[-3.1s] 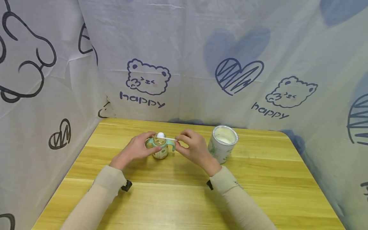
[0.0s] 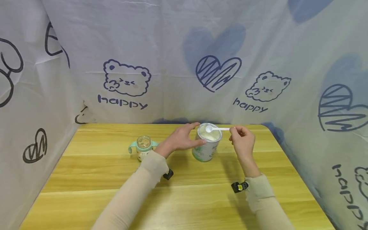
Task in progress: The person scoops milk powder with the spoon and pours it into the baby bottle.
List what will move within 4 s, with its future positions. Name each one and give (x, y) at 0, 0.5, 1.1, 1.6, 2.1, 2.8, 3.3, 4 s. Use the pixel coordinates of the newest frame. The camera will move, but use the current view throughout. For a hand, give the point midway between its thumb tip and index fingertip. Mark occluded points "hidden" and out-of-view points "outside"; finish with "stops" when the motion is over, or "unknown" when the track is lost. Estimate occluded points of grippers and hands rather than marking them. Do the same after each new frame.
white plastic measuring spoon: (218, 129) (220, 132) (216, 135) (213, 128) (211, 127) (212, 133) (214, 131) (214, 129)
left hand: (200, 131) (203, 131) (204, 132) (204, 126) (205, 124) (205, 128) stops
right hand: (228, 129) (230, 132) (222, 134) (216, 129) (210, 128) (212, 133) (217, 129) (218, 127)

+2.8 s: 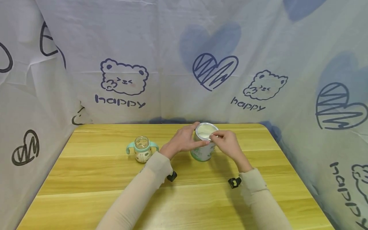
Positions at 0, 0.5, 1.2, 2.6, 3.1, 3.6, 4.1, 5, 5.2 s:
white plastic measuring spoon: (208, 136) (211, 134) (210, 132) (209, 135) (210, 132) (211, 130) (212, 129) (214, 125) (211, 124)
right hand: (208, 136) (215, 132) (215, 130) (209, 134) (215, 130) (217, 128) (219, 127) (223, 124) (220, 122)

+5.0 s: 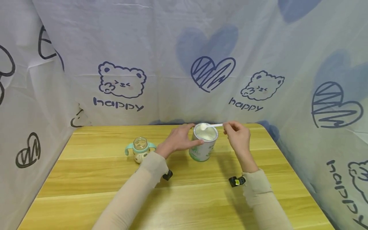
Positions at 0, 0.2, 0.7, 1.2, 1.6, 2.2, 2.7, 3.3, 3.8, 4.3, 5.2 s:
white plastic measuring spoon: (212, 126) (209, 125) (197, 124) (185, 124) (176, 124) (163, 125) (156, 129) (149, 133) (148, 135) (147, 135) (146, 139)
left hand: (197, 132) (194, 131) (177, 125) (161, 129) (153, 134) (144, 138) (139, 142) stops
right hand: (221, 124) (218, 123) (206, 122) (195, 121) (186, 122) (173, 122) (165, 125) (158, 129) (156, 131) (155, 134) (152, 140)

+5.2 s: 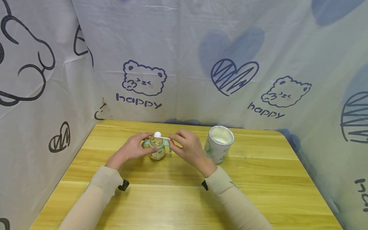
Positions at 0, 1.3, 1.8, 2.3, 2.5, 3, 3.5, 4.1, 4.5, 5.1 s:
white plastic measuring spoon: (163, 137) (161, 139) (161, 141) (166, 135) (167, 134) (173, 132) (191, 126) (212, 125) (221, 127) (230, 132)
left hand: (156, 139) (156, 140) (156, 140) (156, 140) (156, 140) (157, 138) (167, 131) (184, 130) (195, 131) (205, 132)
right hand: (169, 139) (168, 142) (167, 145) (174, 134) (178, 131) (185, 130) (204, 127) (223, 128) (231, 129) (240, 135)

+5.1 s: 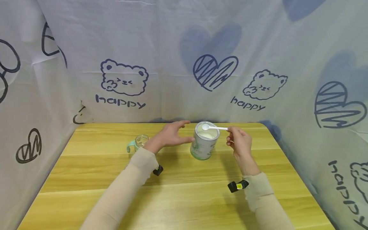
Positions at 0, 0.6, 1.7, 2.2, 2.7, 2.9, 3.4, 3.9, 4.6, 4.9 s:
white plastic measuring spoon: (215, 128) (216, 131) (209, 132) (207, 134) (208, 135) (208, 135) (209, 135) (210, 131) stops
left hand: (191, 129) (198, 130) stops
right hand: (224, 129) (224, 131) (210, 131) (207, 135) (209, 136) (209, 136) (211, 133) (216, 128) (219, 128) (221, 127)

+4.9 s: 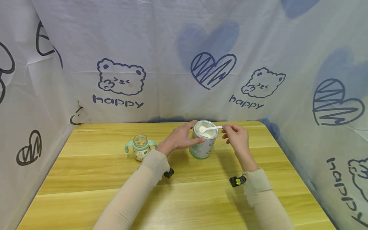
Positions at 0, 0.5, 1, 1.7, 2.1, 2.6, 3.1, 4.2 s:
white plastic measuring spoon: (211, 128) (213, 126) (207, 123) (187, 122) (177, 123) (167, 127) (156, 128) (148, 134)
left hand: (199, 129) (198, 129) (189, 124) (162, 125) (154, 128) (144, 136) (141, 140) (140, 141)
right hand: (220, 126) (221, 124) (216, 122) (197, 120) (187, 121) (177, 123) (167, 124) (158, 129)

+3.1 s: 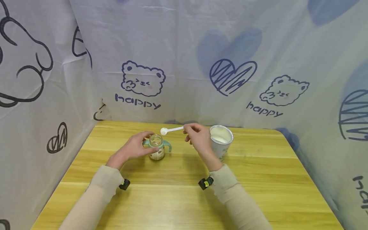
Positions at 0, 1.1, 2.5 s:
white plastic measuring spoon: (173, 130) (165, 134) (161, 138)
right hand: (183, 126) (174, 130) (168, 140)

